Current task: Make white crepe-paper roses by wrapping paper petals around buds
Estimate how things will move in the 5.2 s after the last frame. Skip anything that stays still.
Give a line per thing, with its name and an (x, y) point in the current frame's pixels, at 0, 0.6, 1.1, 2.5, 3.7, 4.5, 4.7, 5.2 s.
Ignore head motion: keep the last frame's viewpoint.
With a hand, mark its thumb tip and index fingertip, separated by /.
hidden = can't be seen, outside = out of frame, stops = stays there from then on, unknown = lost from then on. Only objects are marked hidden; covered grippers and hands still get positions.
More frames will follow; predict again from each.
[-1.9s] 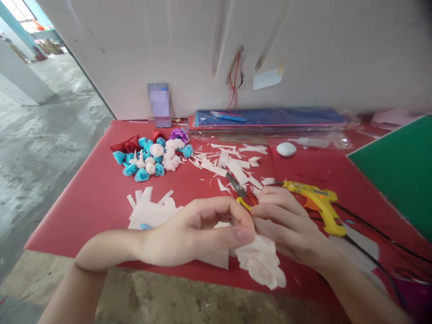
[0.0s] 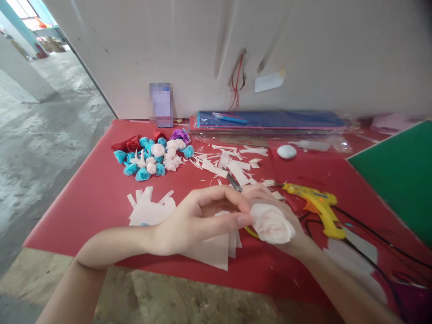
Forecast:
white crepe-paper rose: (271, 224) (273, 229) (258, 194) (264, 220) (238, 235) (254, 225) (258, 220) (254, 215)
left hand: (251, 219)/(249, 221) (246, 215)/(241, 219) (240, 191)/(239, 187) (247, 213)/(248, 209) (245, 227)/(245, 229) (241, 201)/(258, 217) (245, 209)/(257, 212) (232, 190)/(255, 199)
right hand: (244, 210)/(241, 215) (246, 216)/(241, 220) (249, 201)/(240, 213) (249, 205)/(243, 203) (251, 207)/(240, 221) (254, 205)/(243, 212) (256, 205)/(245, 211) (254, 204)/(240, 207)

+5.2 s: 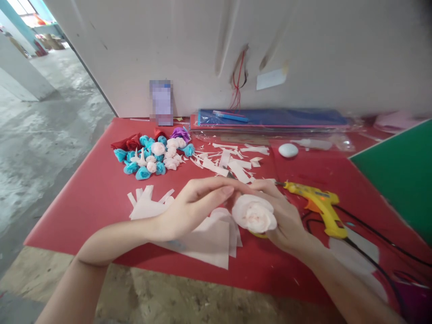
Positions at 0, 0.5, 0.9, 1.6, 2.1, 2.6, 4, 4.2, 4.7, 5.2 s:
white crepe-paper rose: (255, 214) (253, 202) (248, 198) (256, 230) (257, 224) (254, 212) (253, 205) (250, 198) (264, 240) (261, 247)
left hand: (234, 189)/(257, 198) (248, 210)/(246, 221) (245, 212)/(245, 224) (254, 255)/(233, 246) (246, 236)/(241, 243) (246, 221)/(240, 230) (253, 214)/(244, 220) (256, 212)/(244, 222) (256, 250)/(238, 254) (251, 247)/(227, 251)
right hand: (255, 203)/(241, 207) (251, 207)/(237, 218) (254, 218)/(227, 218) (263, 256)/(240, 289) (245, 251)/(230, 259) (252, 221)/(245, 237) (246, 212)/(236, 222) (244, 219)/(226, 227) unknown

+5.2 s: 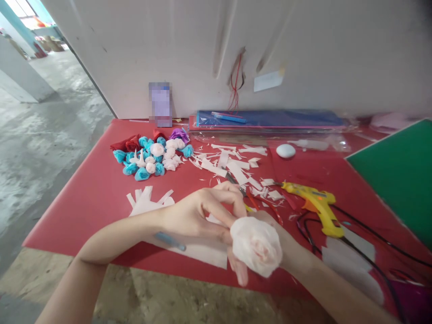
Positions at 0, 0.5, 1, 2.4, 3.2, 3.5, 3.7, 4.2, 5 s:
white crepe-paper rose: (257, 246) (256, 273) hidden (255, 175) (275, 228) (257, 231) (252, 228) (361, 152) (268, 162)
left hand: (248, 245)/(224, 250) (241, 246)/(237, 264) (229, 201)/(239, 200) (216, 225)/(219, 231) (227, 210)/(231, 206) (235, 218)/(230, 220) (234, 219)/(227, 223) (200, 179)/(202, 183) (170, 192)/(162, 195)

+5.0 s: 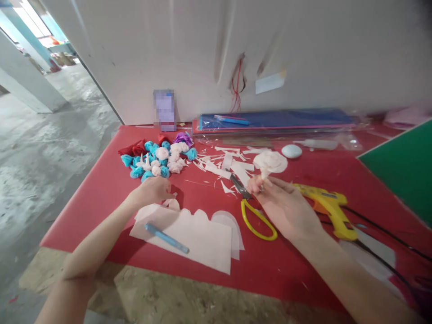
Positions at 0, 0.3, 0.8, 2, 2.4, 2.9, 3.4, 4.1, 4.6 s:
white crepe-paper rose: (271, 163) (270, 164) (255, 171) (202, 213) (203, 214) (201, 215) (201, 216) (220, 200) (269, 192)
narrow white paper strip: hidden hidden hidden hidden hidden hidden hidden (148, 206) (241, 185)
left hand: (175, 194)/(167, 198) (174, 198)/(169, 201) (161, 187)/(159, 190) (146, 213)/(145, 200) (146, 208)/(148, 199) (153, 207)/(158, 206) (139, 206)/(149, 198) (155, 201)/(167, 196) (240, 202)/(240, 203)
right hand: (263, 179)/(262, 186) (262, 181)/(261, 185) (249, 189)/(249, 194) (203, 225)/(197, 220) (203, 226)/(198, 223) (203, 226)/(198, 227) (203, 227)/(198, 227) (218, 215)/(215, 219) (256, 212)/(260, 216)

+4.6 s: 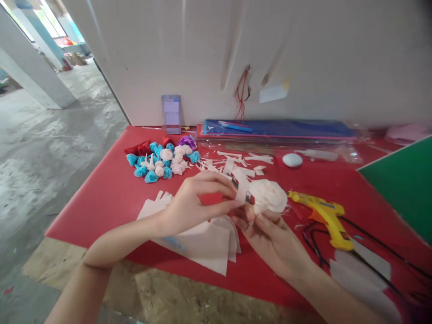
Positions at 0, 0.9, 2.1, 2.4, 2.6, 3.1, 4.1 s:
white crepe-paper rose: (267, 196) (259, 186) (259, 176) (256, 177) (257, 177) (261, 176) (266, 188)
narrow white paper strip: (241, 188) (242, 198) hidden hidden hidden hidden (243, 232)
left hand: (239, 203)/(239, 205) (236, 203)/(237, 202) (214, 216)/(208, 211) (211, 220)/(208, 215) (212, 218)/(208, 214) (211, 219)/(207, 218) (235, 232)/(236, 230)
right hand: (254, 214)/(258, 218) (247, 201)/(244, 202) (252, 192)/(247, 196) (250, 194)/(248, 199) (250, 194)/(249, 197) (253, 192)/(250, 196) (252, 202)/(248, 203)

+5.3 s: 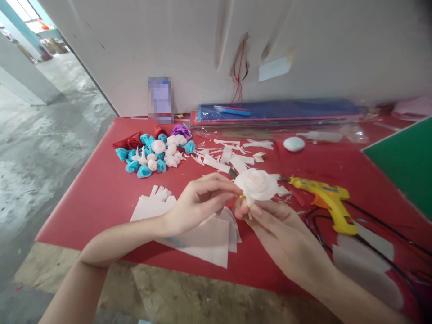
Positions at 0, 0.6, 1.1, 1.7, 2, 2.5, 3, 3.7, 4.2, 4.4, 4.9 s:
white crepe-paper rose: (257, 184) (244, 199) (239, 196) (269, 170) (263, 180) (249, 186) (258, 182) (238, 190) stops
narrow white paper strip: (247, 202) (247, 218) (239, 202) (232, 188) (235, 187) (227, 186) hidden hidden hidden hidden hidden
left hand: (230, 196)/(241, 204) (249, 224)/(243, 229) (240, 216)/(240, 219) (230, 188)/(236, 176) (233, 188)/(233, 190) (228, 194)/(233, 187) (230, 187)/(232, 187) (236, 202)/(242, 203) (239, 209)/(242, 204) (238, 211)/(241, 208) (238, 208)/(244, 208)
right hand: (247, 206)/(242, 214) (239, 223)/(232, 234) (234, 214)/(231, 224) (257, 194)/(251, 202) (252, 197)/(244, 206) (244, 202)/(236, 205) (248, 199)/(239, 203) (243, 205)/(233, 216) (241, 205)/(247, 229) (241, 206)/(249, 232) (240, 208)/(242, 225)

